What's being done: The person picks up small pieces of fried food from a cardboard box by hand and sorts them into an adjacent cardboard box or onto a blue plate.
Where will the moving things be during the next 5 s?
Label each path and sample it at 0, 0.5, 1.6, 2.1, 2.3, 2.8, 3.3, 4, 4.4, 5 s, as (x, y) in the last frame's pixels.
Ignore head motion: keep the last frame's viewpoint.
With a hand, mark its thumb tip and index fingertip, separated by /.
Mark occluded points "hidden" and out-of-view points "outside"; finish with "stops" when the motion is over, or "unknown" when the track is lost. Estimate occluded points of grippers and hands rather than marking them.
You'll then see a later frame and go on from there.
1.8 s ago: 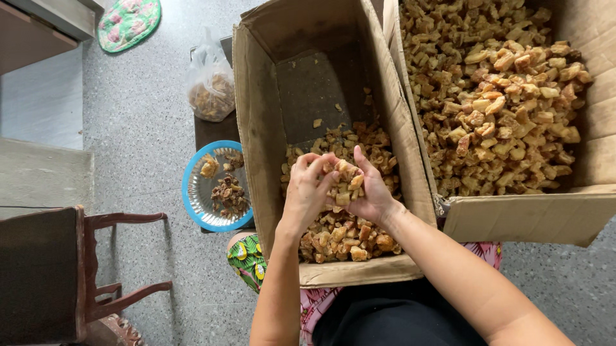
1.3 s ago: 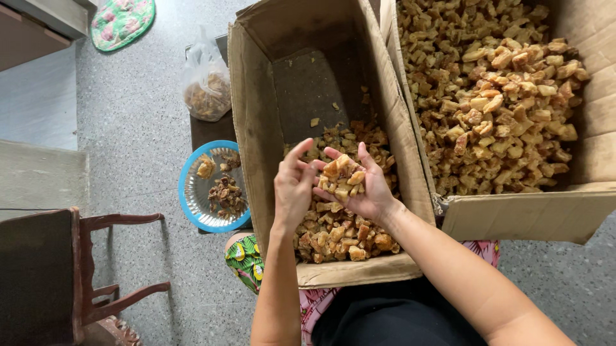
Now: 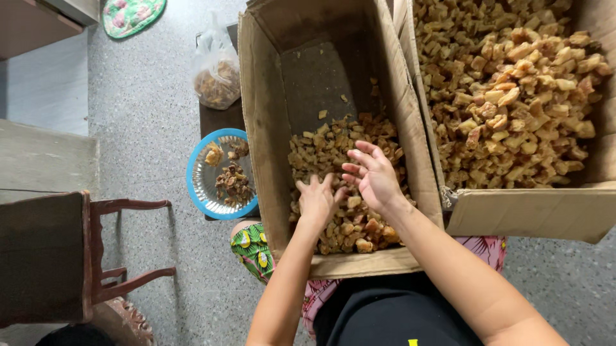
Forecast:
handful of fried food pieces: hidden (347, 181) (350, 182) (343, 183) (349, 182) (348, 182) (350, 175) (358, 176) (334, 167) (332, 170)
left hand: (344, 192)/(330, 175) (349, 197)/(345, 166) (343, 165)/(341, 153) (335, 163)/(332, 160) (341, 173)/(335, 157) (337, 165)/(337, 159) (312, 152)/(329, 152) (349, 169)/(351, 164) (324, 161)/(324, 162) (316, 162)/(332, 157)
right hand: (358, 151)/(357, 143) (358, 153)/(337, 160) (359, 151)/(333, 164) (347, 159)/(332, 168) (352, 157)/(339, 168) (351, 156)/(339, 171) (358, 152)/(337, 155) (363, 148)/(345, 144) (343, 164)/(332, 163) (347, 162)/(336, 172)

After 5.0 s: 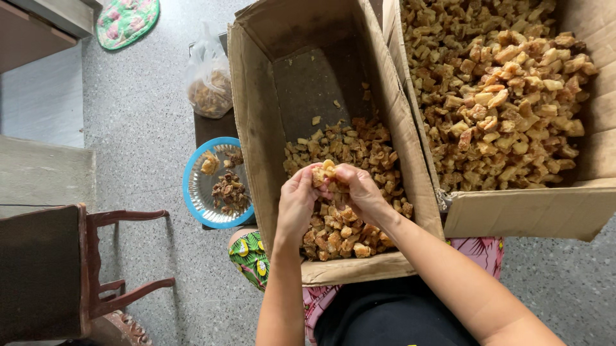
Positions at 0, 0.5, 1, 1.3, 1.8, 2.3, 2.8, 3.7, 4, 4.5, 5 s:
handful of fried food pieces: (324, 175) (346, 169) (440, 98) hidden hidden hidden hidden hidden hidden hidden hidden
left hand: (308, 168)/(324, 163) (331, 177)/(332, 159) (322, 175)/(318, 166) (384, 222)/(371, 180) (348, 232)/(350, 200) (332, 167)/(338, 149) (338, 226)/(311, 188) (334, 253)/(331, 229) (333, 223)/(334, 204) (324, 170)/(337, 146) (328, 170)/(324, 153)
right hand: (338, 167)/(328, 177) (356, 155)/(340, 155) (457, 69)/(446, 80) (543, 10)/outside (344, 163)/(344, 156) (363, 147)/(336, 153) (366, 145)/(340, 147) (369, 144)/(343, 140) (370, 142)/(342, 138) (365, 144)/(337, 145) (364, 146)/(339, 146)

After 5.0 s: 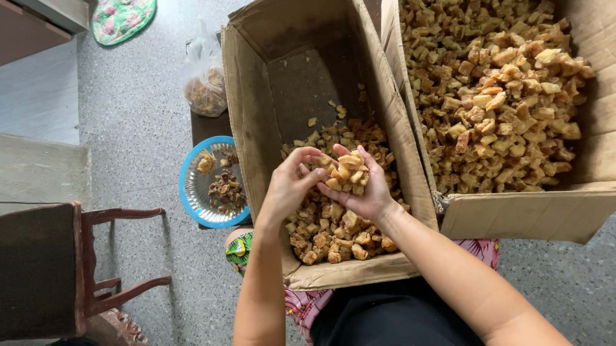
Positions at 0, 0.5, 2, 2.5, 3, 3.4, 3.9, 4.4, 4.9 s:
handful of fried food pieces: (346, 172) (352, 175) (348, 165) (513, 21) hidden hidden hidden hidden hidden
handful of fried food pieces: hidden hidden hidden hidden hidden hidden (318, 190) (344, 168) (348, 166)
left hand: (324, 172)/(321, 154) (222, 190)/(211, 181) (309, 158)/(312, 149) (314, 168)/(313, 160) (376, 208)/(368, 175) (350, 250)/(341, 206) (327, 179)/(326, 170) (305, 152)/(307, 141) (346, 210)/(318, 188)
right hand: (362, 148)/(336, 147) (363, 149)/(343, 157) (362, 136)/(342, 138) outside (381, 112)/(381, 108) (370, 140)/(370, 134) (366, 134)/(352, 139) (365, 136)/(335, 142) (379, 129)/(339, 135)

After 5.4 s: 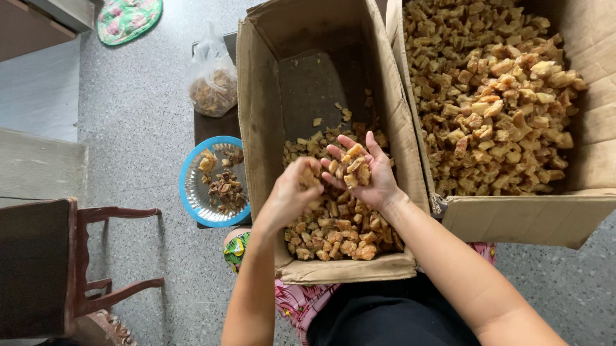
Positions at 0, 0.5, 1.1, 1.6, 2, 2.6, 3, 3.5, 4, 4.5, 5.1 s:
handful of fried food pieces: (351, 166) (344, 163) (350, 154) (350, 155) (353, 153) hidden hidden hidden hidden hidden hidden
golden fried food chunk: hidden hidden hidden (342, 173) (332, 169) (336, 172) (337, 174) (339, 169) (348, 169) (359, 175) (374, 167)
left hand: (319, 188)/(320, 174) (329, 138)/(333, 125) (354, 176)/(357, 165) (327, 165)/(341, 161) (328, 169)/(337, 160) (332, 171)/(337, 161) (336, 176)/(336, 165) (342, 173)/(337, 161) (357, 185)/(357, 179) (345, 195)/(340, 169) (323, 253)/(327, 241)
right hand: (374, 135)/(343, 141) (364, 136)/(335, 139) (368, 135)/(344, 135) (367, 135)/(342, 137) (374, 129)/(350, 130) (410, 114)/(408, 106) (343, 178)/(336, 171) (343, 168)/(335, 166) (355, 163)/(342, 172) (367, 147)/(355, 154) (380, 144)/(376, 147)

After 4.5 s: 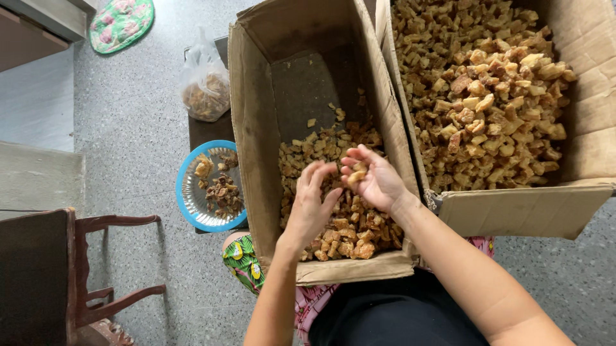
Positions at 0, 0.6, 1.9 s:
golden fried food chunk: (356, 173) (371, 165) hidden
left hand: (343, 193)/(337, 167) (323, 252)/(326, 240) (326, 218)/(314, 198)
right hand: (363, 146)/(352, 153) (376, 142)/(373, 145) (366, 142)/(335, 143)

